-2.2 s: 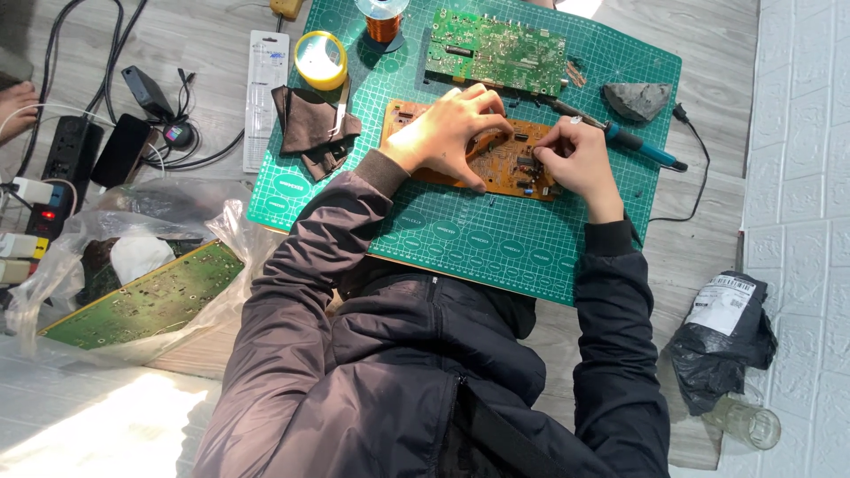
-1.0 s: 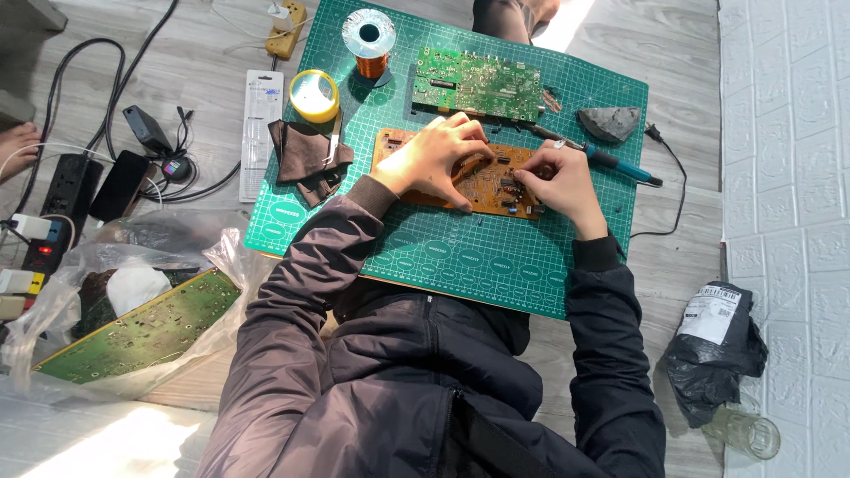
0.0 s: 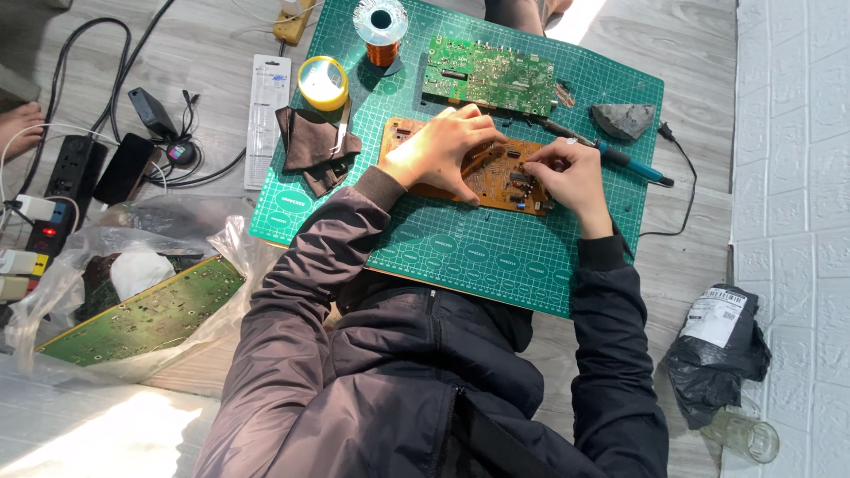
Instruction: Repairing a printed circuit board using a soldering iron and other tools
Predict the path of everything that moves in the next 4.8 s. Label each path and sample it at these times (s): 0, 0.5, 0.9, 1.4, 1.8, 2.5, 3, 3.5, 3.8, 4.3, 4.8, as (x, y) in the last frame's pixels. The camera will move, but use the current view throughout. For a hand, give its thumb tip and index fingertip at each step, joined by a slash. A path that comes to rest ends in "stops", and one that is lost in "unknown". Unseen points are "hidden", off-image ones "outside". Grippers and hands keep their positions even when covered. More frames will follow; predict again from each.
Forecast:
right hand: (529, 167)/(528, 162) (530, 169)/(529, 160) (531, 166)/(532, 159) (530, 166)/(529, 157) (534, 175)/(533, 165) (537, 179)/(533, 176) (535, 170)/(535, 144) (536, 167)/(531, 158) stops

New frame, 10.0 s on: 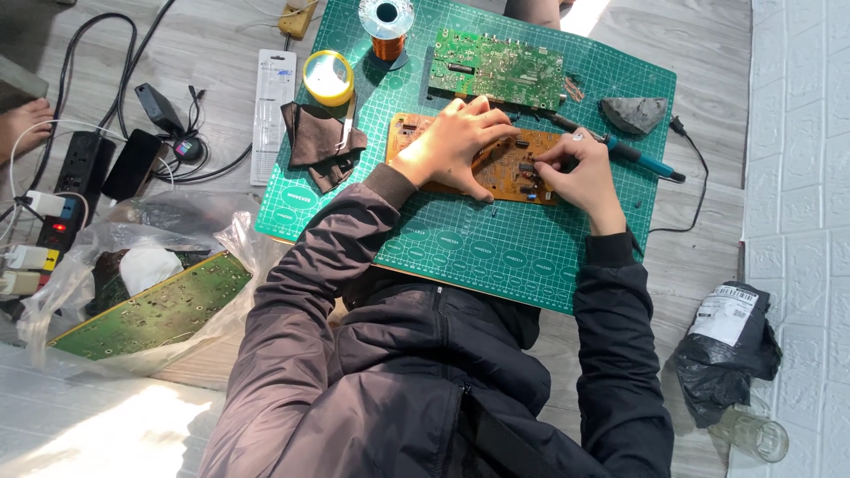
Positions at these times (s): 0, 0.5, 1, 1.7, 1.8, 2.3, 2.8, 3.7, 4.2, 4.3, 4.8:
right hand: (540, 165)/(539, 162) (542, 167)/(542, 163) (539, 161)/(543, 160) (542, 153)/(536, 147) (544, 154)/(538, 150) (545, 155)/(538, 152) (542, 155)/(545, 155) (540, 149)/(537, 139) (534, 156)/(533, 156) (532, 158)/(534, 159) (542, 157)/(537, 143)

